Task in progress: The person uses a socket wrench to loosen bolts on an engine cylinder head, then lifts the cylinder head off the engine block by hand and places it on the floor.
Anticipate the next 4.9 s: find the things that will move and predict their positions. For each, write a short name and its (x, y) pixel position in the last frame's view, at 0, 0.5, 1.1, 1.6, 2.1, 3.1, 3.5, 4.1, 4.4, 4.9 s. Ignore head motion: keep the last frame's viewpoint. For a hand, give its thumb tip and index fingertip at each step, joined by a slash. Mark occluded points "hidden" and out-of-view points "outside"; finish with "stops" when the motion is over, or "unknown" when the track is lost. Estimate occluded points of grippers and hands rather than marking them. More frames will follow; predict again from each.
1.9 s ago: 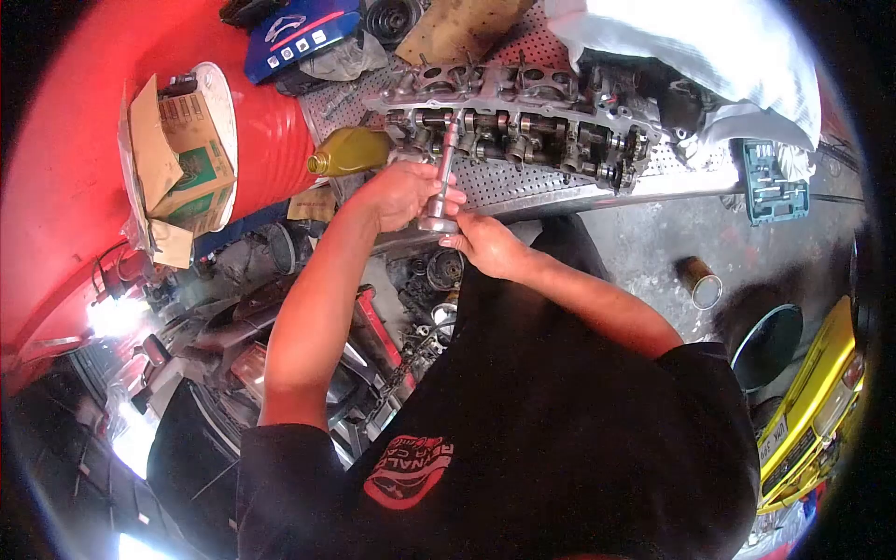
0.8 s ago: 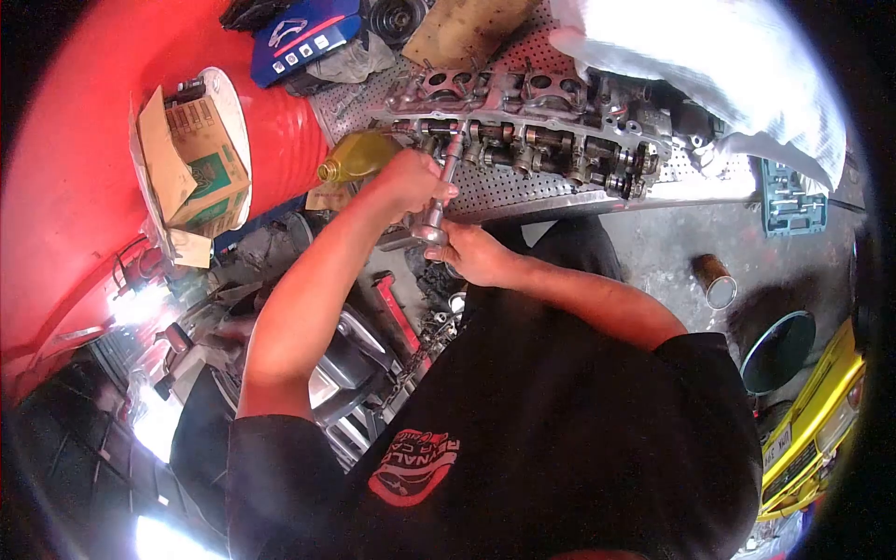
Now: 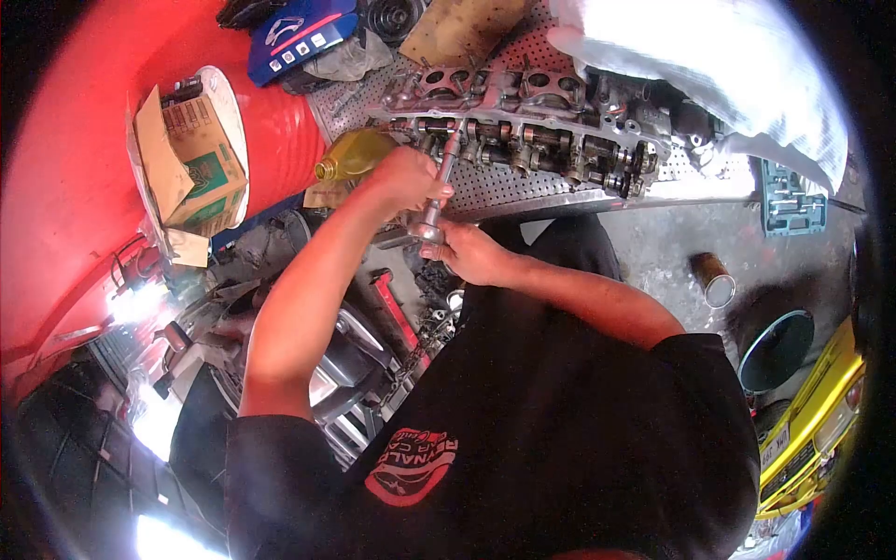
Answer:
left hand: (447, 187)/(441, 188) (445, 186)/(444, 185) (446, 185)/(451, 184) (446, 187)/(448, 187) (445, 180)/(446, 182) (450, 182)/(445, 182) (446, 183)/(447, 183) (442, 178)/(460, 178) (447, 182)/(453, 179) (453, 181)/(449, 184)
right hand: (424, 251)/(416, 227) (422, 251)/(419, 229) (426, 254)/(420, 230) (426, 252)/(420, 227) (424, 250)/(421, 228) (428, 251)/(424, 227) (429, 249)/(428, 225) (429, 246)/(428, 226) (433, 251)/(433, 229) (456, 259)/(461, 237)

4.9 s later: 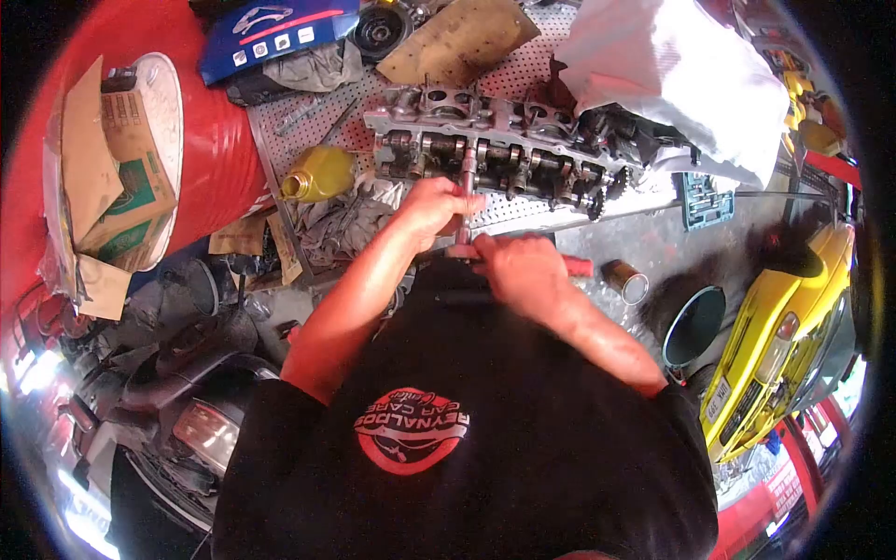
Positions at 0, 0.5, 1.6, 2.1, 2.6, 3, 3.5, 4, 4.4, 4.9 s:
ratchet socket wrench with extension and red handle: (463, 244) (474, 243) (471, 239) (476, 240) (482, 229) (475, 236) (485, 200) (481, 232) (485, 243) (490, 236)
left hand: (483, 197)/(470, 201) (484, 199)/(478, 200) (473, 190)/(486, 191) (492, 193)/(489, 199) (499, 249)/(463, 211) (448, 221)/(457, 213) (488, 205)/(485, 205) (459, 208)/(458, 206) (471, 210)/(461, 204) (468, 211)/(462, 210)
right hand: (490, 275)/(493, 253) (467, 268)/(466, 248) (480, 265)/(482, 242) (466, 272)/(466, 248) (469, 264)/(460, 248) (504, 263)/(501, 242) (475, 244)/(475, 225) (533, 259)/(551, 254) (511, 277)/(527, 276) (547, 256)/(557, 251)

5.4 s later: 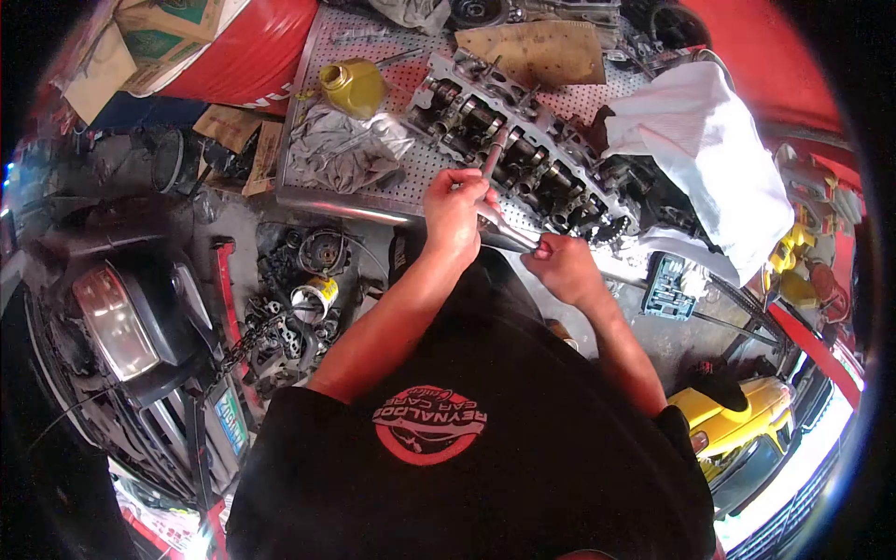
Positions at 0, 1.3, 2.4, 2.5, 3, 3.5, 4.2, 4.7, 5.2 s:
ratchet socket wrench with extension and red handle: (487, 211) (469, 235) (524, 258) (522, 261) (515, 251) (519, 247) (430, 185) (406, 177) (414, 180)
left hand: (484, 183)/(477, 176) (475, 186)/(471, 180) (526, 209)/(529, 201) (523, 208)/(525, 200) (519, 221)/(515, 210) (518, 217)/(515, 211) (426, 155)/(427, 150) (414, 150)/(417, 145) (420, 155)/(428, 154)
right hand: (529, 258)/(546, 260) (461, 271)/(473, 274) (504, 279)/(511, 289) (504, 275)/(511, 285) (535, 295)/(543, 288) (547, 291)/(556, 281) (440, 216)/(457, 207) (401, 196)/(427, 205) (427, 206)/(451, 204)

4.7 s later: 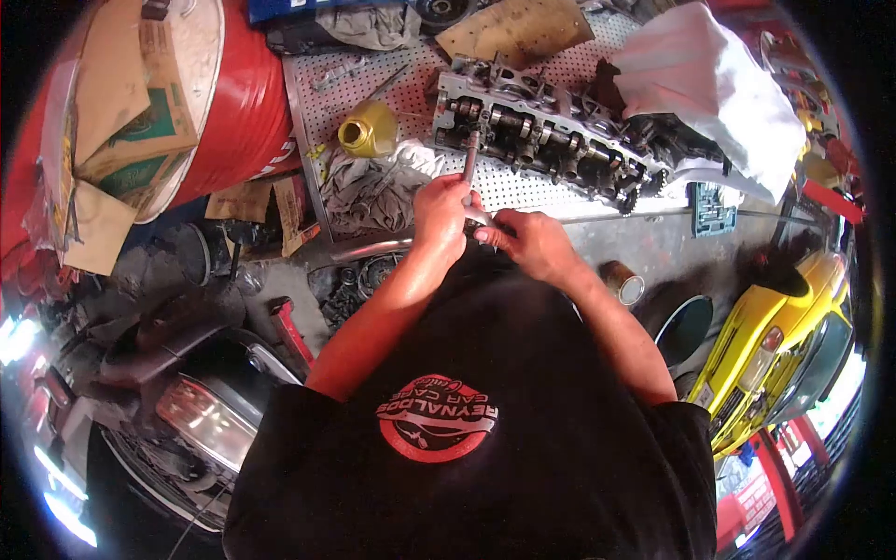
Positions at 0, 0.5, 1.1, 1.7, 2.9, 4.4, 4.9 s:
left hand: (469, 183)/(468, 176) (476, 186)/(482, 181) (476, 169)/(488, 171) (480, 166)/(489, 171) (484, 174)/(482, 179) (475, 169)/(480, 172) (471, 168)/(486, 169)
right hand: (481, 237)/(501, 231) (506, 236)/(524, 224) (488, 234)/(502, 224) (484, 233)/(492, 222) (503, 228)/(499, 220) (461, 234)/(492, 216) (464, 233)/(488, 216)

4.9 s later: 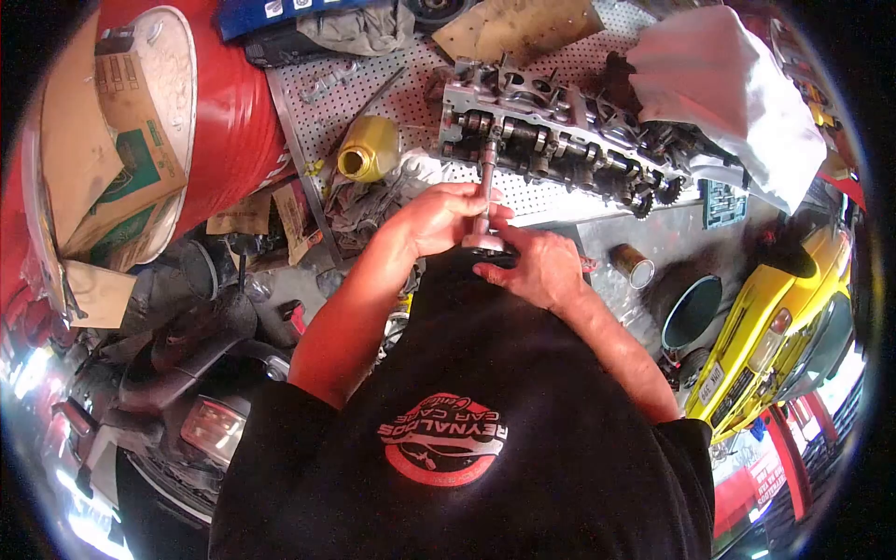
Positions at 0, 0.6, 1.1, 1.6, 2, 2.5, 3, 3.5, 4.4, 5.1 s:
ratchet socket wrench with extension and red handle: (483, 237) (491, 236) (488, 236) (488, 235) (486, 233) (492, 235) (491, 236) (484, 243) (502, 241) (503, 233)
left hand: (487, 197)/(502, 194) (488, 199)/(493, 195) (497, 198)/(499, 196) (490, 192)/(502, 192) (488, 193)/(499, 194) (487, 195)/(491, 193) (491, 200)/(495, 202) (492, 204)/(495, 204) (500, 195)/(504, 192) (514, 186)/(513, 191)
right hand: (483, 269)/(506, 246) (492, 265)/(516, 247) (494, 264)/(515, 245) (494, 262)/(510, 242) (491, 262)/(512, 244) (495, 259)/(512, 244) (495, 263)/(510, 240) (497, 270)/(505, 239) (528, 259)/(525, 234) (517, 255)/(514, 236)

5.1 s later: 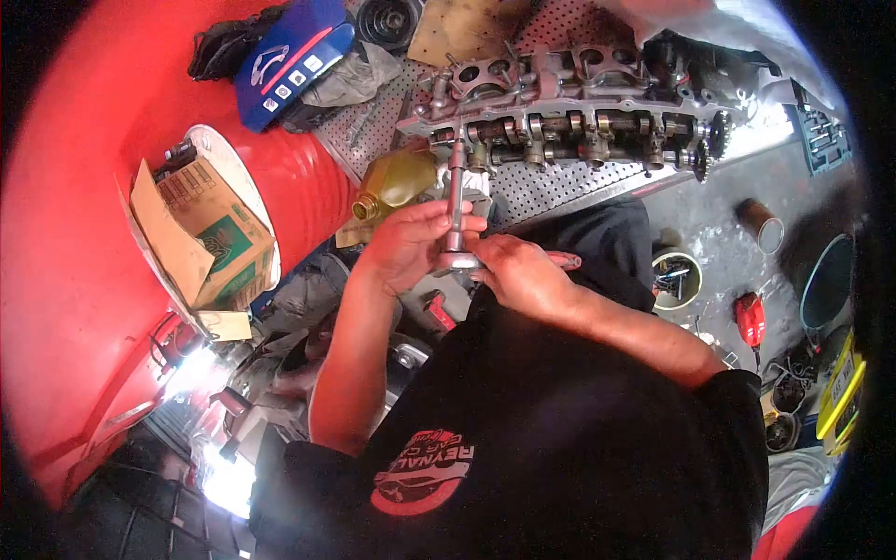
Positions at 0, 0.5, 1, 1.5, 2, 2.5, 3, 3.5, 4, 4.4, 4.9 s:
ratchet socket wrench with extension and red handle: (456, 256) (463, 255) (457, 255) (459, 255) (458, 256) (455, 254) (458, 253) (457, 253) (454, 252) (459, 249) (473, 246)
left hand: (448, 211)/(469, 208) (460, 205)/(472, 203) (459, 208)/(472, 205) (453, 207)/(464, 206) (461, 208)/(468, 203) (456, 200)/(468, 195) (453, 203)/(461, 195) (454, 209)/(459, 201) (458, 207)/(468, 195) (456, 196)/(470, 194) (474, 200)/(468, 192)

